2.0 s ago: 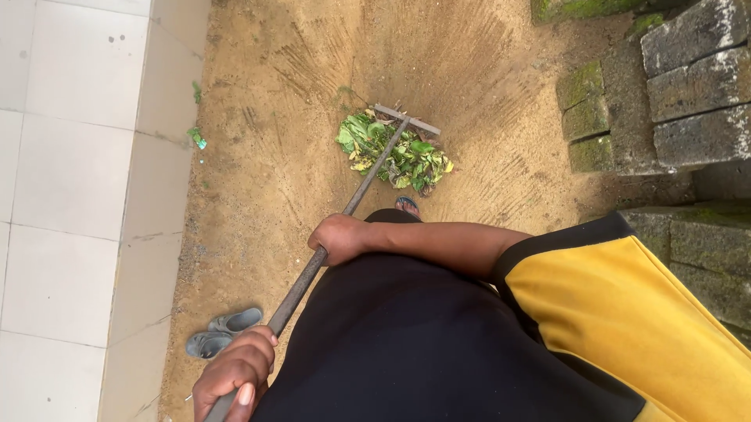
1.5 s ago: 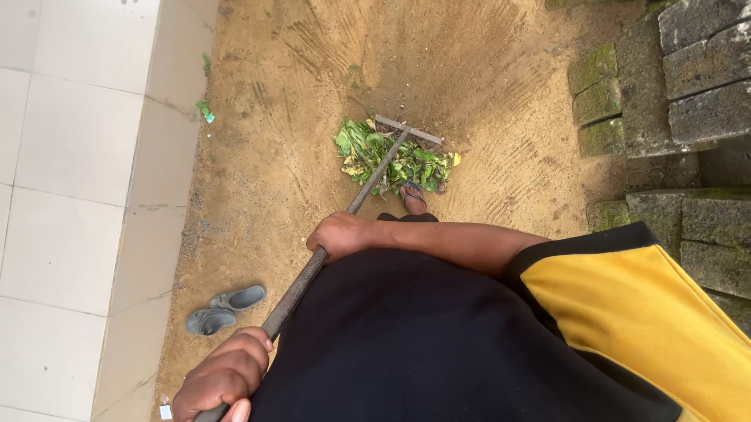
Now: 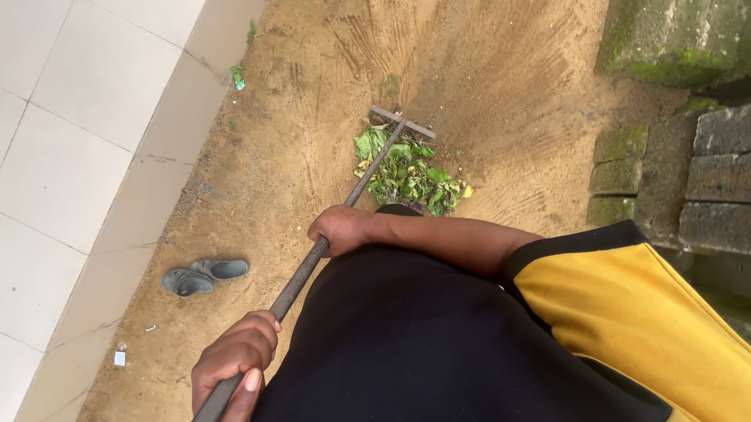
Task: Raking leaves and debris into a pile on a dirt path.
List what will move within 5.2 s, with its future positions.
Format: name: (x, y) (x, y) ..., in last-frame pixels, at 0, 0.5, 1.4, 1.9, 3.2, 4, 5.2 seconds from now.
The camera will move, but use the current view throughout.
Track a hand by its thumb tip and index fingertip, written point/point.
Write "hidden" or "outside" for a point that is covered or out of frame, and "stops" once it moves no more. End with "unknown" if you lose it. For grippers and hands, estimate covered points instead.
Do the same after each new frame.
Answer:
long-handled rake: (337, 220) (348, 226) (371, 146) (355, 179) (440, 198) (521, 198) (415, 289)
left hand: (264, 372)/(255, 390) (270, 401)/(249, 405) (303, 221)/(298, 230) (275, 271)/(273, 284) (318, 323)/(363, 283) (464, 271)/(494, 259) (288, 414)/(286, 419)
right hand: (329, 250)/(335, 245) (336, 251)/(337, 248) (362, 168)/(367, 172) (345, 201)/(352, 204) (416, 193)/(415, 199) (492, 192)/(498, 193) (388, 270)/(390, 274)

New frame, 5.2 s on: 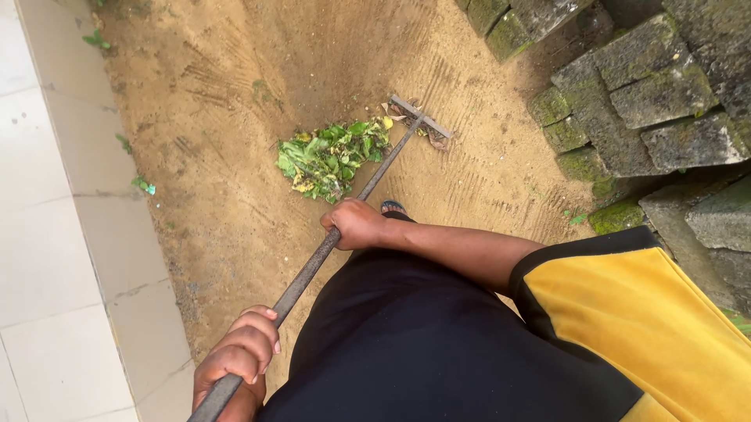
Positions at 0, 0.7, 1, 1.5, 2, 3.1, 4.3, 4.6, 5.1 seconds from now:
long-handled rake: (340, 229) (321, 304) (299, 277) (299, 284) (315, 339) (287, 350) outside outside outside
pile of green leaves: (329, 158) (329, 158) (329, 158) (329, 158) (337, 206) (318, 245) (355, 274) (366, 284) (354, 266)
left hand: (226, 376)/(251, 385) outside outside outside outside outside outside outside outside
right hand: (340, 233)/(342, 234) (323, 310)/(316, 307) (312, 275)/(310, 280) (314, 285)/(320, 288) (330, 337)/(333, 338) (308, 320)/(320, 322) (342, 410)/(346, 417) outside (324, 400)/(324, 404)

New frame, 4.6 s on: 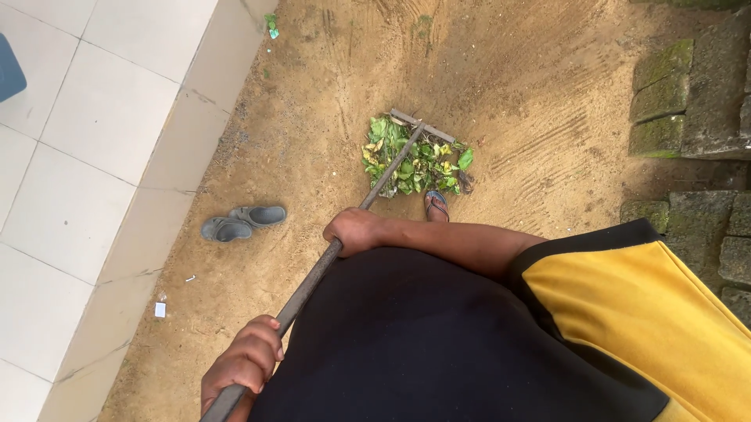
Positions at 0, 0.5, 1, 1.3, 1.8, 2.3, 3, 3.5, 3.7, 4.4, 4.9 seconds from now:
long-handled rake: (346, 234) (337, 187) (331, 125) (325, 133) (321, 191) (314, 241) (271, 122) (263, 88) (266, 91) (275, 202) (272, 223)
pile of green leaves: (413, 161) (402, 148) (402, 148) (402, 148) (402, 148) (408, 177) (381, 157) stops
left hand: (221, 385)/(258, 395) (246, 337)/(277, 328) (241, 247)/(288, 216) (232, 254)/(277, 236) (248, 315)/(239, 335) (197, 397)/(231, 405) (151, 276)/(219, 231) (169, 188)/(222, 175) (176, 197)/(227, 173) (167, 365)/(209, 334) (149, 410)/(206, 367)
right hand: (343, 247)/(348, 247) (348, 197)/(348, 199) (336, 149)/(341, 148) (331, 159)/(336, 158) (326, 214)/(328, 215) (321, 252)/(323, 253) (298, 138)/(297, 137) (291, 115)/(290, 112) (292, 120)/(292, 116) (299, 214)/(300, 214) (297, 230)/(296, 232)

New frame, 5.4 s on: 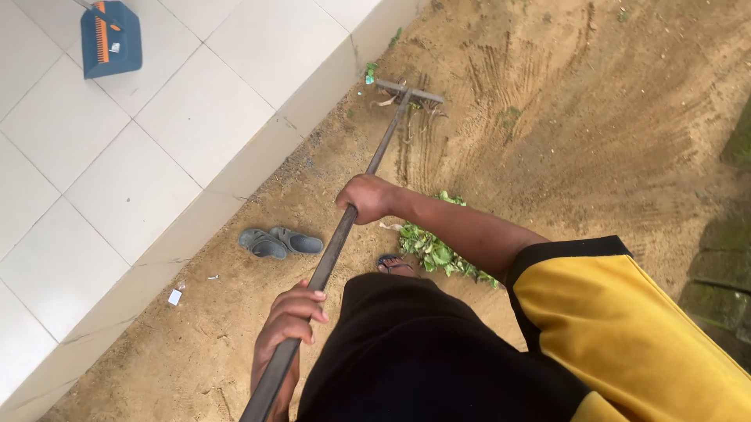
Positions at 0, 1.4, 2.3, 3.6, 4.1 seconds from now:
long-handled rake: (351, 213) (334, 262) (336, 172) (348, 337) (390, 259)
left hand: (278, 338)/(314, 348) (260, 403)/(279, 416) (278, 312)/(315, 260) outside outside/(345, 377)
right hand: (360, 211)/(360, 212) (346, 269)/(346, 267) (352, 184)/(352, 182) (352, 329)/(354, 328) (389, 250)/(391, 252)

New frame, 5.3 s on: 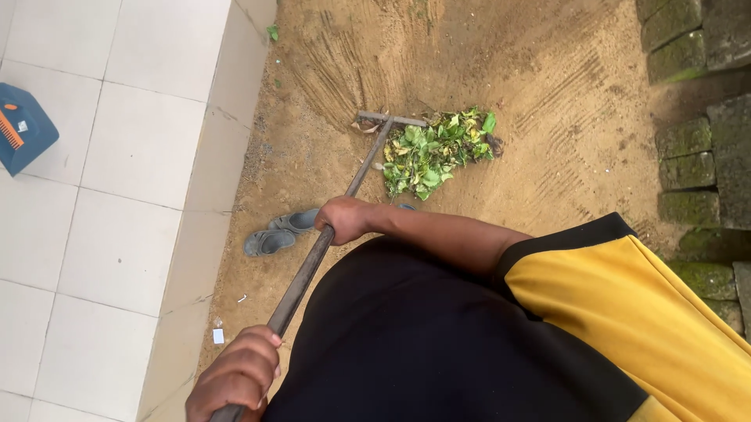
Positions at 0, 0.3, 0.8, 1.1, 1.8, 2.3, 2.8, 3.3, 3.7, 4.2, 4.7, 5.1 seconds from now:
long-handled rake: (332, 226) (348, 254) (393, 190) (409, 172) (410, 183) (385, 275) (395, 238) (408, 144) (413, 166) (411, 218) (423, 255) (455, 208)
pile of green leaves: (434, 150) (440, 169) (454, 145) (454, 145) (455, 137) (434, 185) (449, 171) (449, 171) (449, 171) (460, 165) (472, 180) (472, 180)
left hand: (261, 391)/(260, 410) outside (326, 381)/(340, 346) (336, 344)/(360, 301) (372, 313)/(352, 336) outside (327, 419)/outside (358, 283)/(375, 260) (370, 271)/(374, 290) (354, 361)/(364, 367) outside/(370, 400) (398, 397)/(392, 371)
right hand: (338, 232)/(340, 234) (343, 263)/(347, 262) (384, 185)/(391, 190) (397, 178)/(400, 180) (394, 193)/(398, 195) (374, 280)/(379, 279) (385, 228)/(389, 235) (395, 156)/(403, 156) (404, 177)/(409, 180) (407, 213)/(409, 218) (411, 235)/(415, 240) (442, 198)/(440, 206)

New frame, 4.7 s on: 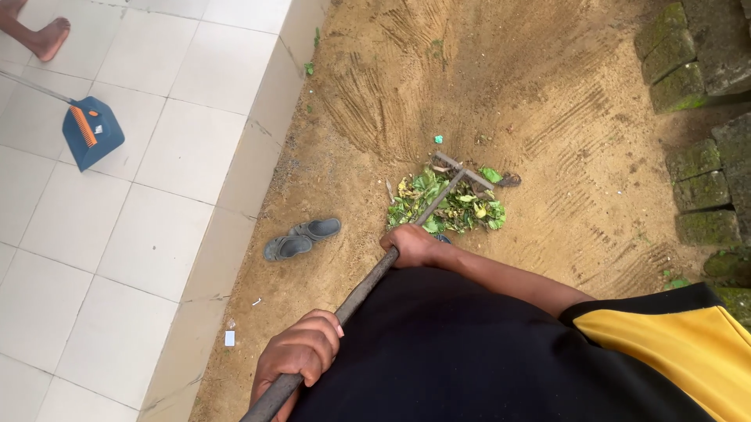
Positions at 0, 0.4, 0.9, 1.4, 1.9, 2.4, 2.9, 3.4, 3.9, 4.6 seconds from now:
long-handled rake: (392, 254) (420, 211) (463, 169) (455, 170) (428, 221) (424, 269) (468, 243) (596, 188) (581, 186) (459, 226)
left hand: (291, 369)/(312, 364) (312, 333)/(330, 335) (405, 225)/(398, 256) (368, 269)/(385, 252) (342, 318)/(335, 331) (329, 397)/(302, 408) (384, 362)/(355, 366) (613, 232)/(562, 256) (569, 233)/(524, 256) (340, 294)/(318, 299)
right hand: (396, 246)/(398, 250) (425, 212)/(421, 218) (451, 174)/(453, 182) (444, 179)/(446, 182) (415, 225)/(416, 226) (401, 273)/(406, 275) (449, 237)/(454, 247) (561, 188)/(565, 192) (533, 190)/(542, 196) (444, 233)/(451, 237)

